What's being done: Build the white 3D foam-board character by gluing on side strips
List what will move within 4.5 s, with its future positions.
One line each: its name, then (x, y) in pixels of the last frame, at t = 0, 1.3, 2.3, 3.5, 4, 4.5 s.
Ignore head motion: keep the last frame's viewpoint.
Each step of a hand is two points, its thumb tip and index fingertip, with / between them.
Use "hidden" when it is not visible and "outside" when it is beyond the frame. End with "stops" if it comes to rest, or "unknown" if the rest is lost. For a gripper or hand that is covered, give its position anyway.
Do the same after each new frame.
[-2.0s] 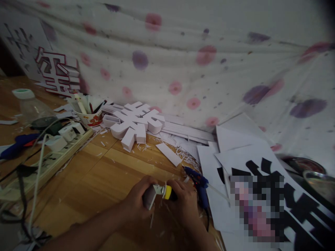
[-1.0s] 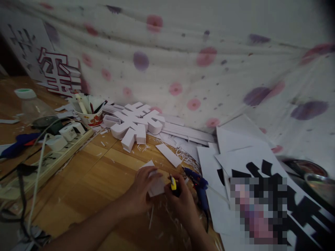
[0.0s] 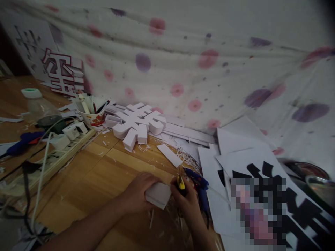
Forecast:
yellow and black utility knife: (181, 185) (159, 165) (148, 164) hidden hidden hidden
small white foam-board stroke piece: (158, 195) (149, 180) (145, 175) stops
left hand: (160, 209)/(162, 183) (148, 202)/(147, 160) (147, 190)/(145, 169) (148, 190)/(144, 169) stops
right hand: (171, 185)/(172, 185) (156, 172)/(156, 167) (155, 175)/(148, 161) (151, 175)/(146, 163) (152, 180)/(145, 163) (153, 180)/(148, 166)

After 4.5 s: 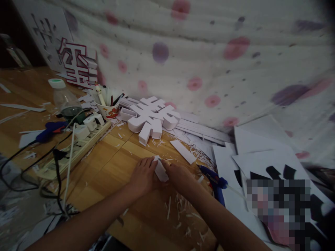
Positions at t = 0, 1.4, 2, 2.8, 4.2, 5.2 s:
yellow and black utility knife: hidden hidden (170, 174) (172, 178) hidden (171, 160)
small white foam-board stroke piece: (161, 169) (161, 169) (161, 169) (162, 169) (167, 169) (164, 163)
left hand: (166, 183)/(158, 163) (165, 184)/(158, 163) (165, 184)/(158, 163) (164, 184)/(158, 163) (168, 162)/(164, 160) (164, 175)/(164, 158)
right hand: (169, 174)/(162, 160) (180, 185)/(169, 170) (185, 191)/(171, 174) (192, 197)/(174, 179) (187, 205)/(171, 187) (172, 163)/(170, 152)

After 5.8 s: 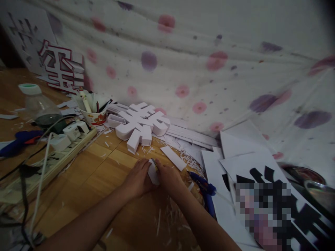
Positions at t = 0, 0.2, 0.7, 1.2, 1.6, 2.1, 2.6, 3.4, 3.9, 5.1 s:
yellow and black utility knife: hidden hidden hidden hidden (164, 178) (167, 185) (172, 190) (186, 208) stops
small white foam-board stroke piece: (153, 172) (153, 173) (154, 173) (154, 172) (154, 173) (155, 173) (155, 173) (162, 173) (161, 172) (152, 177)
left hand: (155, 185)/(154, 164) (155, 185)/(154, 164) (155, 186)/(154, 164) (156, 186)/(153, 164) (156, 186)/(152, 164) (155, 185)/(153, 164) (158, 189)/(153, 164) (163, 194)/(160, 161) (163, 194)/(159, 158) (149, 159)/(151, 160)

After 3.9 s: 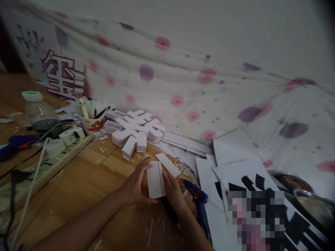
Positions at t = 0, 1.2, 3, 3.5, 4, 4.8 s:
yellow and black utility knife: (170, 211) (170, 211) hidden (166, 190) (147, 202) (154, 196)
small white foam-board stroke piece: (155, 179) (145, 184) (140, 176) (140, 178) (142, 181) (143, 185)
left hand: (156, 202)/(152, 165) (144, 166)/(146, 167) (139, 160)/(142, 162) (144, 161)/(145, 172) (147, 163)/(147, 176) (150, 168)/(147, 180)
right hand: (164, 171)/(158, 178) (153, 169)/(147, 180) (157, 180)/(161, 194) (164, 195)/(165, 189) (148, 212)/(144, 196) (152, 206)/(150, 191)

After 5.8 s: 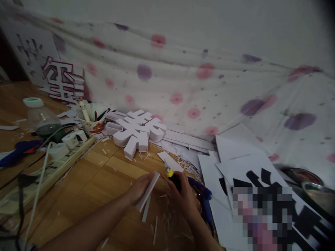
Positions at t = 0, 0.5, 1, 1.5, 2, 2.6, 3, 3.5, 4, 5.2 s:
yellow and black utility knife: (173, 177) (177, 181) (182, 181) (153, 198) (169, 185) (169, 184) (170, 179) (163, 176) (162, 175) (151, 172)
small white foam-board stroke piece: (148, 191) (156, 176) (161, 183) (137, 156) (148, 166) (141, 184) (147, 182) (151, 182) (149, 180) (147, 179)
thin white foam offcut strip: (147, 207) (147, 207) (147, 207) (145, 213) (161, 184) (162, 184) (162, 184) (162, 184) hidden hidden
left hand: (155, 172)/(156, 182) (151, 169)/(148, 167) (159, 191)/(163, 173) (143, 162)/(134, 156) (150, 173)/(144, 159) (139, 198)/(149, 178) (153, 202)/(152, 171) (151, 199)/(151, 173) (150, 195)/(148, 166) (148, 188)/(147, 179)
right hand: (171, 180)/(172, 174) (167, 183)/(170, 177) (171, 180)/(173, 177) (149, 204)/(152, 196) (168, 190)/(169, 183) (167, 190)/(170, 182) (169, 183)/(168, 178) (163, 182)/(162, 176) (161, 181)/(161, 175) (156, 178)/(153, 165)

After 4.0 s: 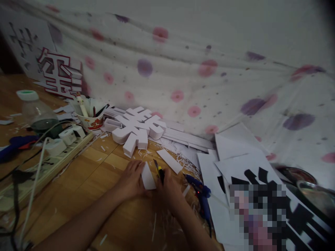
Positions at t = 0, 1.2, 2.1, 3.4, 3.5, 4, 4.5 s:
yellow and black utility knife: (161, 172) (150, 170) (152, 172) (155, 177) (155, 177) (155, 178) (156, 180)
left hand: (149, 193)/(147, 164) (147, 186)/(146, 176) (146, 188)/(145, 174) stops
right hand: (160, 179)/(160, 173) (155, 176)/(152, 163) (157, 181)/(154, 167) (163, 187)/(157, 173) (164, 188)/(158, 174) (163, 190)/(158, 175) (166, 193)/(159, 175)

